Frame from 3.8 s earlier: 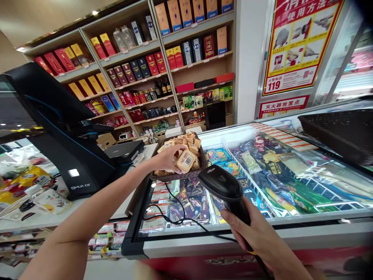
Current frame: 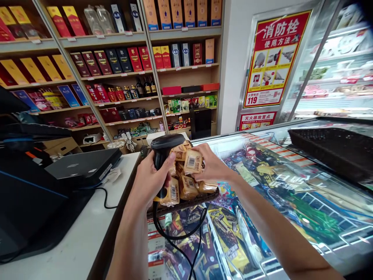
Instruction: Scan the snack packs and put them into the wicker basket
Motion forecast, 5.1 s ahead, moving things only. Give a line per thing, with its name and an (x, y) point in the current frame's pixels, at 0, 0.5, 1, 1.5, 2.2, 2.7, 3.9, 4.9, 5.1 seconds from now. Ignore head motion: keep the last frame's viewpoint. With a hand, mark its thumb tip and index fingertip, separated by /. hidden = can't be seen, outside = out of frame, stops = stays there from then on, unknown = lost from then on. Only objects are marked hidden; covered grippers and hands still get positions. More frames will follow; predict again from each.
black handheld barcode scanner: (164, 154) (180, 156) (190, 160) (184, 156) (188, 157) (189, 156) (189, 157) (195, 158) (196, 160)
tan wrapped snack pack: (193, 162) (216, 142) (223, 138) (216, 137) (211, 142) (225, 144) (255, 154) stops
tan wrapped snack pack: (207, 185) (207, 185) (207, 185) (207, 185) (207, 185) (207, 185) (215, 150) (218, 144) (217, 143)
left hand: (178, 154)/(169, 162) (184, 146)/(188, 158) (201, 154)/(193, 164) (196, 151)/(189, 161) (201, 157)/(191, 167) (205, 157)/(193, 165) (203, 158)/(193, 167) (208, 160)/(198, 169) (210, 164)/(198, 170)
right hand: (193, 177)/(189, 151) (216, 137)/(218, 138) (223, 138)/(224, 135) (215, 145)/(220, 135) (215, 153)/(213, 139) (222, 149)/(228, 143) (211, 163)/(211, 143) (215, 143)/(218, 143) (214, 143)/(218, 143)

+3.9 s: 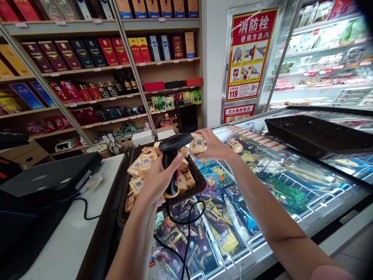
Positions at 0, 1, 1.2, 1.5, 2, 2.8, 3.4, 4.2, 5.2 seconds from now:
black handheld barcode scanner: (172, 154) (178, 154) (180, 156) (179, 154) (172, 153) (165, 153) (175, 157) (177, 156) (140, 154)
tan wrapped snack pack: (198, 144) (201, 138) (200, 137) (213, 142) (226, 147) (231, 149) stops
tan wrapped snack pack: hidden hidden hidden hidden hidden (182, 154) (201, 141) (217, 152) (225, 154)
left hand: (186, 154)/(178, 163) (191, 155)/(183, 165) (193, 158)/(184, 166) (192, 157)/(182, 166) (187, 154)/(177, 163) (179, 153)/(171, 161) (188, 160)/(177, 170) (189, 159)/(179, 167) (156, 152)/(148, 162)
right hand: (197, 158)/(195, 137) (200, 137)/(202, 138) (199, 137)/(203, 137) unknown

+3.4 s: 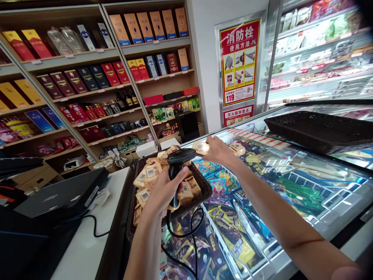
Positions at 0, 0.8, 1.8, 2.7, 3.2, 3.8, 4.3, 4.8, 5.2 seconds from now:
black handheld barcode scanner: (178, 166) (180, 165) (145, 165) (194, 168) (199, 170) (161, 172) (156, 169) (177, 167) (213, 174)
tan wrapped snack pack: (201, 148) (219, 157) (228, 155) stops
tan wrapped snack pack: hidden hidden (166, 163) (222, 157) (228, 153) (257, 154) stops
tan wrapped snack pack: hidden hidden (181, 195) (181, 195) (181, 195) (181, 195) (180, 195) (224, 161) (233, 161)
left hand: (191, 167)/(182, 178) (192, 166)/(183, 175) (159, 163)/(153, 172) (208, 170)/(199, 179) (213, 173)/(202, 181) (178, 165)/(168, 174) (172, 167)/(165, 178) (190, 169)/(182, 176) (228, 182)/(212, 184)
right hand: (205, 158)/(206, 145) (213, 150)/(217, 148) (173, 169)/(170, 156) (217, 162)/(223, 149) (224, 159)/(231, 148) (227, 160)/(233, 153) (186, 204)/(179, 183) (224, 155)/(225, 154) (229, 156)/(230, 157)

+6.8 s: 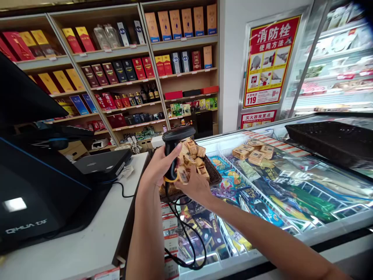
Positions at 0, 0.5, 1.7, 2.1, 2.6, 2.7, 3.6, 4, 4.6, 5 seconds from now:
black handheld barcode scanner: (174, 145) (185, 146) (182, 146) (177, 145) (180, 146) (186, 146) (216, 152) (202, 147) (170, 145) (176, 145)
tan wrapped snack pack: (183, 175) (222, 159) (248, 159) stops
tan wrapped snack pack: hidden hidden (182, 179) (179, 180) (217, 155) (231, 153) (229, 160) (226, 154) stops
left hand: (185, 144)/(177, 152) (198, 147)/(188, 155) (195, 146)/(183, 154) (188, 146)/(179, 153) (193, 145)/(182, 154) (200, 147)/(188, 154) (227, 158)/(213, 163) (214, 152)/(202, 157) (181, 145)/(173, 153) (190, 146)/(180, 153)
right hand: (175, 181)/(188, 169) (223, 164)/(227, 154) (245, 159)/(254, 152) (175, 189)/(181, 165) (211, 165)/(218, 148) (225, 160)/(233, 146) (230, 165)/(235, 157) (229, 165)/(229, 161) (193, 161)/(198, 163) (190, 168)/(196, 159)

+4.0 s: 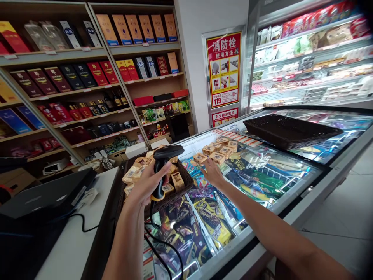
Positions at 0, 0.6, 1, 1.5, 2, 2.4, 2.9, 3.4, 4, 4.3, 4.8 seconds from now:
black handheld barcode scanner: (164, 160) (126, 165) (133, 164) (176, 163) (186, 164) (180, 161) (123, 165) (136, 163) (169, 162) (174, 162) (180, 164)
tan wrapped snack pack: hidden hidden (163, 171) (204, 153) (212, 149) (242, 152) stops
tan wrapped snack pack: hidden hidden hidden hidden hidden hidden (177, 184) (175, 176) (210, 151) (209, 148) (206, 152)
left hand: (175, 163)/(167, 169) (138, 163)/(133, 172) (146, 163)/(140, 170) (186, 164)/(178, 171) (195, 166)/(186, 172) (190, 163)/(181, 171) (136, 159)/(132, 167) (149, 162)/(142, 170) (178, 164)/(170, 170) (183, 165)/(174, 173) (190, 168)/(181, 174)
right hand: (202, 168)/(201, 164) (164, 172)/(171, 173) (162, 181)/(168, 169) (207, 160)/(209, 148) (215, 156)/(218, 145) (237, 157)/(247, 152) (188, 168)/(189, 164) (176, 178)/(180, 167) (207, 155)/(213, 151) (210, 151)/(214, 148) (203, 159)/(210, 147)

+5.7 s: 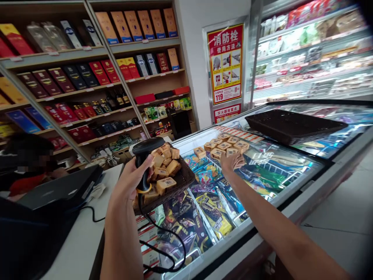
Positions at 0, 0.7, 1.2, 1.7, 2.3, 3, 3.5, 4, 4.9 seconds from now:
black handheld barcode scanner: (145, 156) (119, 159) (158, 157) (184, 161) (176, 158) (144, 159) (148, 159) (185, 160) (154, 157)
tan wrapped snack pack: hidden (145, 168) (207, 149) (207, 153) (216, 159) (213, 165) stops
tan wrapped snack pack: hidden hidden hidden hidden hidden (166, 186) (171, 167) (206, 150) (205, 160)
left hand: (156, 155)/(148, 164) (132, 157)/(131, 165) (168, 159)/(163, 165) (191, 167)/(183, 171) (184, 162)/(177, 167) (155, 161)/(148, 168) (159, 162)/(153, 167) (192, 166)/(184, 169) (164, 161)/(156, 166)
right hand: (223, 151)/(234, 146) (151, 174)/(162, 154) (206, 154)/(212, 142) (206, 166)/(206, 146) (212, 168)/(218, 155) (178, 182)/(172, 176) (177, 176)/(175, 164) (207, 158)/(210, 147) (211, 160)/(209, 157)

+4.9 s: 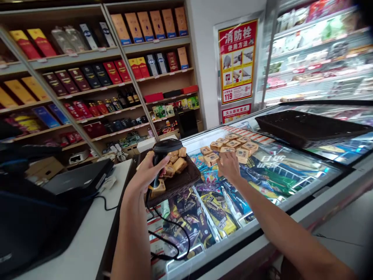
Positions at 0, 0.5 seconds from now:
black handheld barcode scanner: (163, 154) (142, 155)
left hand: (172, 158)/(164, 163) (151, 157)/(146, 164)
right hand: (218, 160)/(216, 157) (171, 182)/(170, 169)

